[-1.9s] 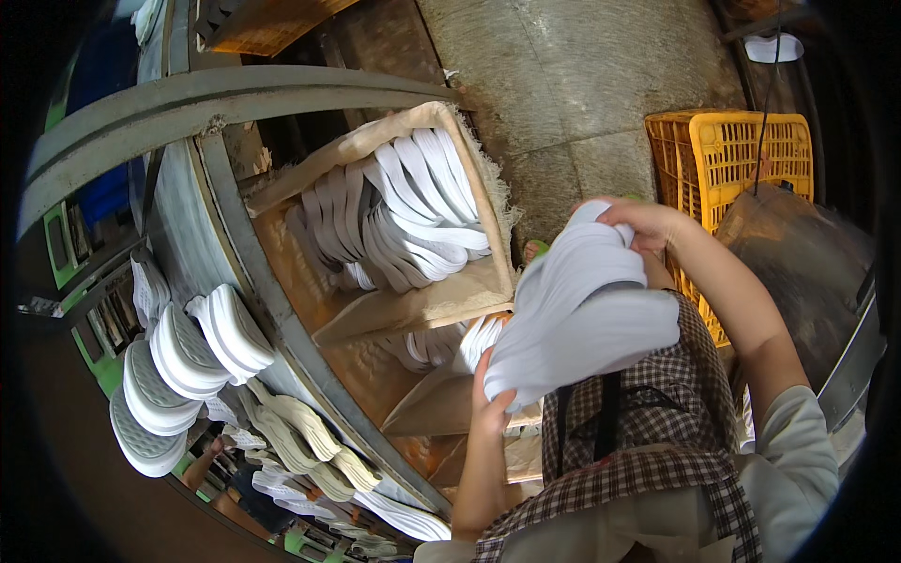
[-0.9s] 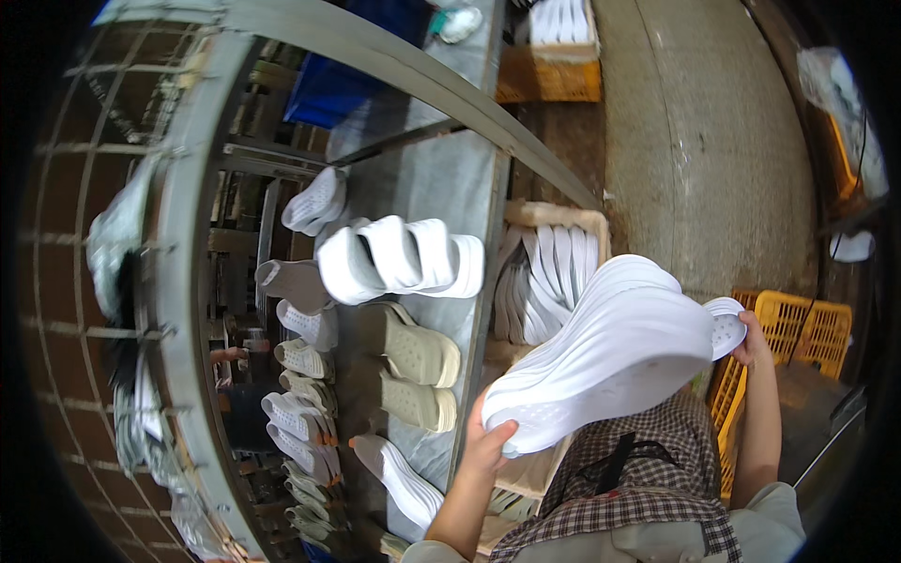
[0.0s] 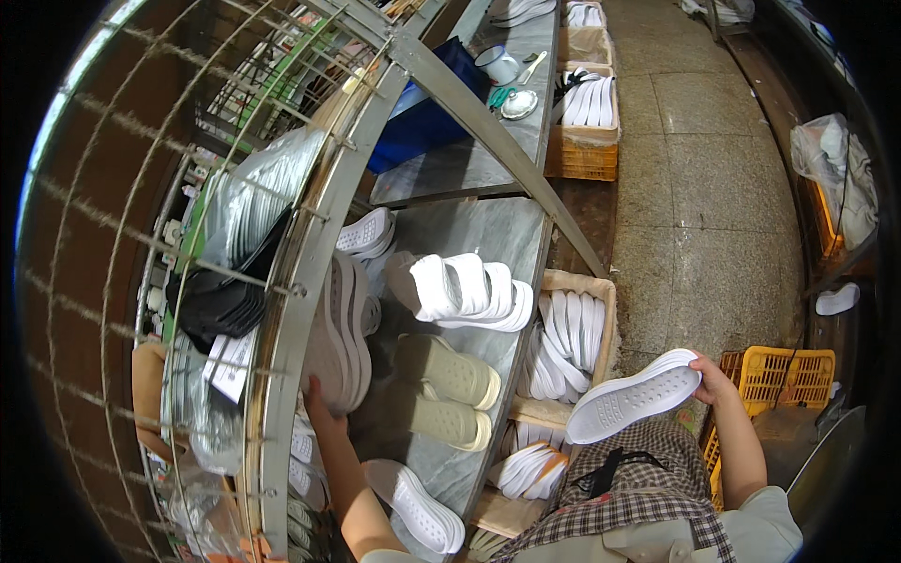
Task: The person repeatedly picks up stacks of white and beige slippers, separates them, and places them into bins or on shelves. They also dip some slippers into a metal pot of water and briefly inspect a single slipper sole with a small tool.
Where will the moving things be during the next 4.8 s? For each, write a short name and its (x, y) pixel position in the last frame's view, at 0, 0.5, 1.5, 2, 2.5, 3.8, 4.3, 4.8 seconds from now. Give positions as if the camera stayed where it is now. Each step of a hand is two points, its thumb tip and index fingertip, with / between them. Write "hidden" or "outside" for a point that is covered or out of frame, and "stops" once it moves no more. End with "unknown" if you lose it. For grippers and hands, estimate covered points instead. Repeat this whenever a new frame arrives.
stack of three white soles: (338, 335) (413, 202) (473, 218) stops
single white sole: (633, 397) (642, 412) (639, 372) (601, 389) (521, 352) hidden hidden hidden
stack of four white soles with grey-green tread: (337, 305) (337, 305) (337, 305) (337, 305) (337, 305) (337, 305) (357, 310) (350, 315)
left hand: (308, 377)/(309, 371) (349, 221)/(352, 222) (533, 404)/(526, 389) (531, 414)/(523, 399) (508, 374)/(498, 366) (382, 379)/(351, 370) (350, 312)/(353, 309) (348, 317)/(339, 311)
right hand: (692, 365)/(675, 355) (696, 395)/(687, 382) (683, 339)/(665, 330) (638, 359)/(619, 349) (640, 376)/(637, 365) (654, 393)/(655, 393) (664, 408)/(664, 406) (666, 406)/(668, 405)

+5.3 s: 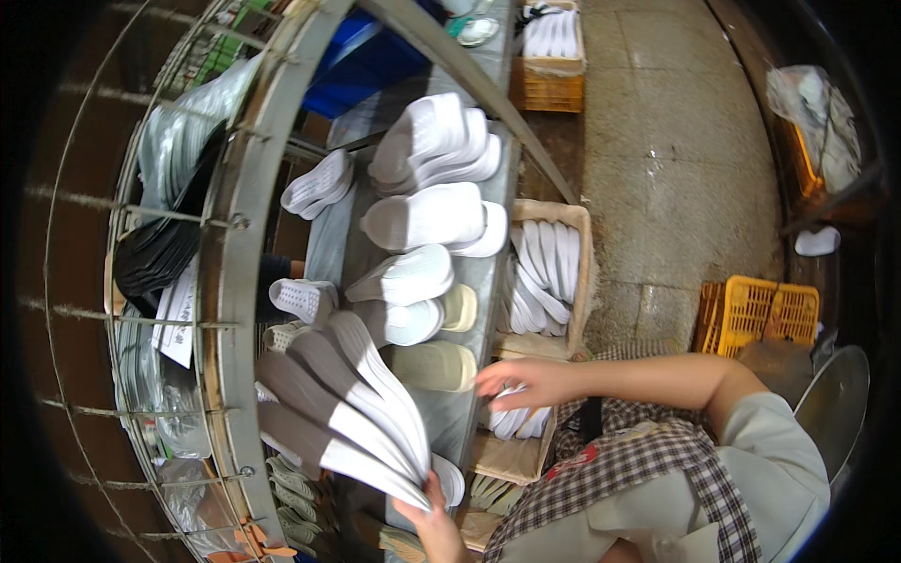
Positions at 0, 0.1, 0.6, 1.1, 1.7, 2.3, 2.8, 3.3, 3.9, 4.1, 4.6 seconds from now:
stack of four white soles with grey-green tread: (349, 408) (377, 431) (552, 340) (603, 288) (592, 276) (615, 324) (616, 328) (618, 328) (606, 266) (602, 253) (635, 336)
left hand: (391, 480)/(391, 457) (425, 507)/(421, 486) (524, 396)/(505, 355) (569, 269)/(591, 250) (566, 266)/(585, 251) (598, 280)/(619, 285) (598, 280)/(622, 291) (605, 284)/(625, 295) (578, 256)/(599, 239) (566, 242)/(589, 227) (573, 302)/(595, 285)
right hand: (500, 407)/(482, 380) (476, 431)/(458, 394) (600, 341)/(588, 290) (677, 337)/(684, 254) (704, 284)/(679, 243) (666, 300)/(627, 311) (665, 302)/(626, 317) (666, 303)/(630, 317) (650, 347)/(672, 262) (651, 354)/(680, 256) (690, 284)/(688, 235)

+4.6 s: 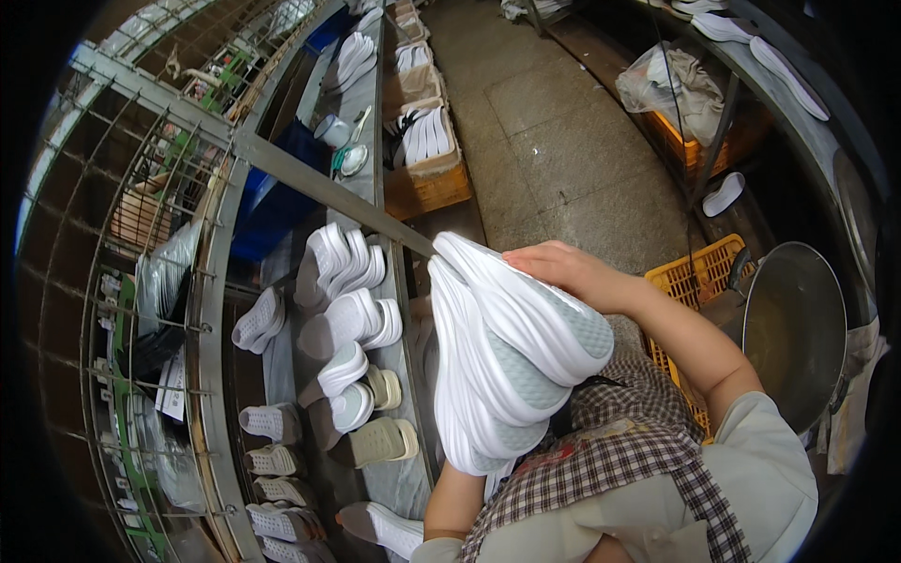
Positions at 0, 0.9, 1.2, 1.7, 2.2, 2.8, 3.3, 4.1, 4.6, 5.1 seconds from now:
stack of four white soles with grey-green tread: (510, 352) (485, 357) (487, 363) (485, 368) (518, 364) (534, 335) (532, 339) (523, 335) (515, 333) (753, 286)
left hand: (464, 349)/(484, 332) (420, 363)/(457, 335) (413, 377)/(451, 345) (420, 375)/(436, 349) (455, 359)/(468, 341) (450, 369)/(464, 352) (451, 378)/(453, 356) (458, 378)/(451, 357) (421, 368)/(445, 345) (671, 229)/(689, 224)
right hand: (539, 293)/(508, 259) (554, 321)/(509, 309) (547, 341)/(507, 322) (555, 338)/(513, 324) (530, 330)/(518, 313) (574, 269)/(526, 298) (591, 274)/(537, 301) (572, 275)/(519, 303) (538, 322)/(507, 306) (763, 329)/(756, 284)

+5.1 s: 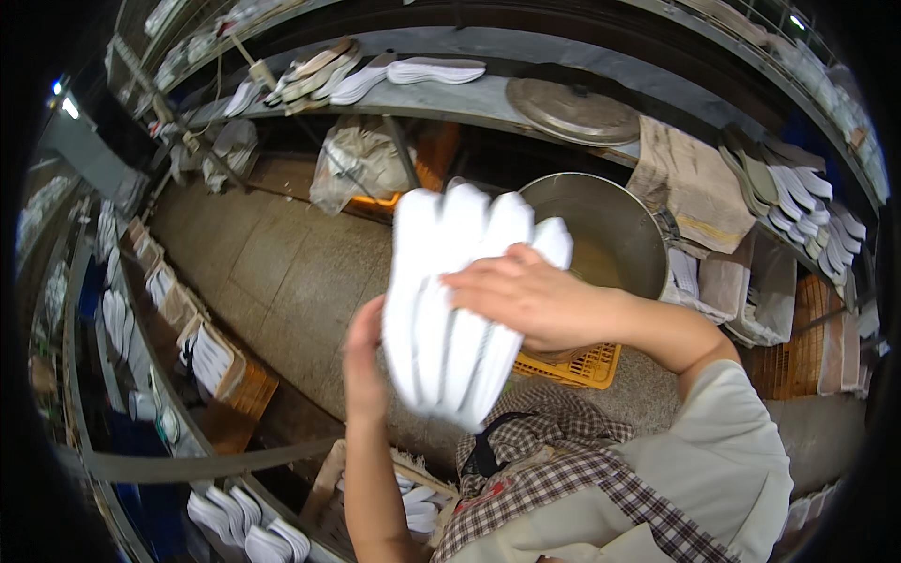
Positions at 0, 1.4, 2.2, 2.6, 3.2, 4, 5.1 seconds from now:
stack of four white soles with grey-green tread: (465, 298) (587, 255) (549, 189) (360, 192) (341, 404) outside hidden
left hand: (354, 338)/(385, 303) (560, 236)/(544, 248) (480, 153)/(506, 161) (282, 193)/(307, 180) (325, 420)/(309, 423) outside (416, 529)/(394, 538)
right hand: (508, 313)/(460, 299) (580, 275)/(572, 259) (578, 214)/(558, 174) (384, 174)/(372, 154) (336, 389)/(332, 368) (419, 553)/(418, 555) outside

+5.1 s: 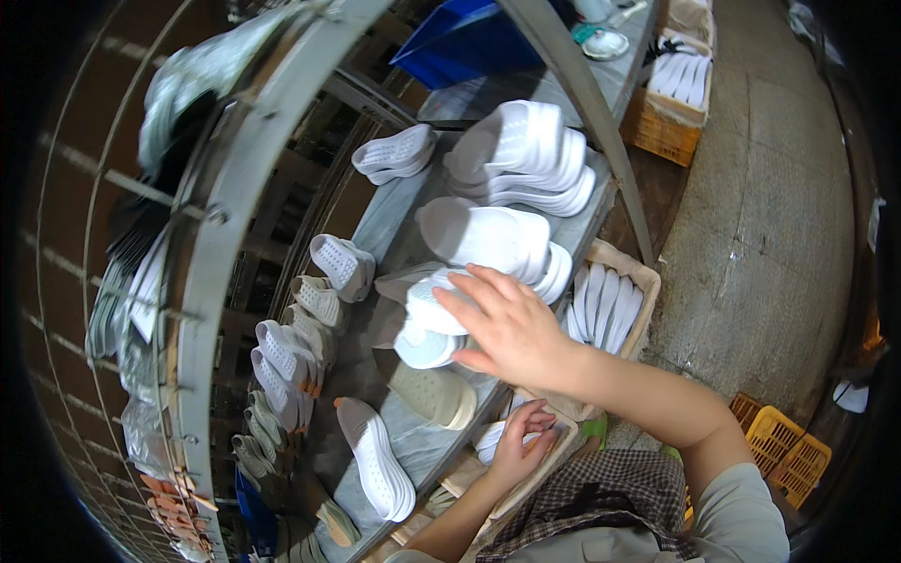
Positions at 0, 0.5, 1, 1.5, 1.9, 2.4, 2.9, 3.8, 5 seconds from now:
white sole with grey-green tread: (439, 298) (423, 253) (455, 222) (461, 217) stops
white sole with grey-green tread: (422, 343) (422, 343) (417, 310) (387, 311) (646, 331) (641, 366) (457, 271) hidden hidden
pair of white soles with grey-green tread: (342, 265) (342, 265) (342, 265) (342, 265) (342, 265) (342, 265) hidden hidden (374, 309)
left hand: (553, 432)/(541, 404) (383, 364)/(387, 356) (393, 317)/(395, 329) (365, 297)/(365, 293) (541, 442)/(526, 424) (620, 390)/(612, 365) (444, 287)/(430, 275) (623, 412)/(619, 383) (380, 388)/(395, 362)
right hand: (466, 353)/(447, 292) (462, 262)/(476, 229) (486, 228)/(507, 184) (469, 342)/(466, 290) (592, 435)/(621, 367) (640, 428)/(663, 395) (616, 473)/(623, 467) (653, 427)/(658, 421) (610, 409)/(620, 376)

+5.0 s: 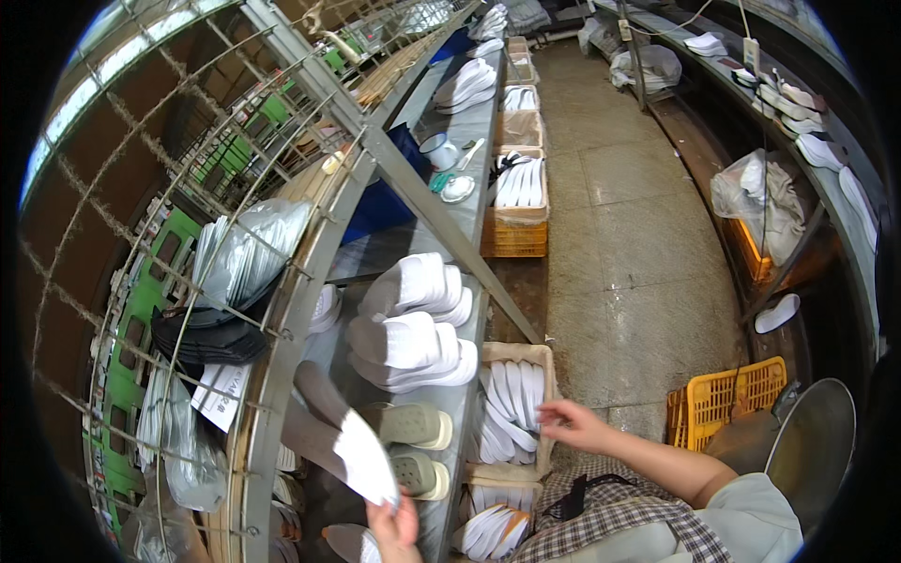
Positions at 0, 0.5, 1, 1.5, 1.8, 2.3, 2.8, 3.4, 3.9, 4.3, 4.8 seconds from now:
pair of white soles with grey-green tread: (338, 436) (576, 392) (601, 410) (586, 403) (580, 396) (574, 391) (569, 409) (556, 411) (575, 403) (620, 382) (633, 402)
left hand: (369, 495)/(371, 473) (561, 430)/(541, 386) (581, 403)/(597, 399) (571, 404)/(581, 385) (570, 409)/(583, 384) (570, 410)/(583, 386) (562, 400)/(569, 385) (475, 420)/(536, 384) (576, 406)/(559, 382) (340, 325)/(322, 327) (351, 357)/(360, 346)
right hand: (551, 431)/(546, 409) (638, 384)/(583, 383) (651, 382)/(603, 399) (640, 397)/(604, 382) (633, 422)/(611, 378) (626, 438)/(609, 379) (622, 414)/(611, 410) (651, 407)/(614, 364) (590, 426)/(597, 376) (635, 406)/(629, 360) (637, 421)/(652, 384)

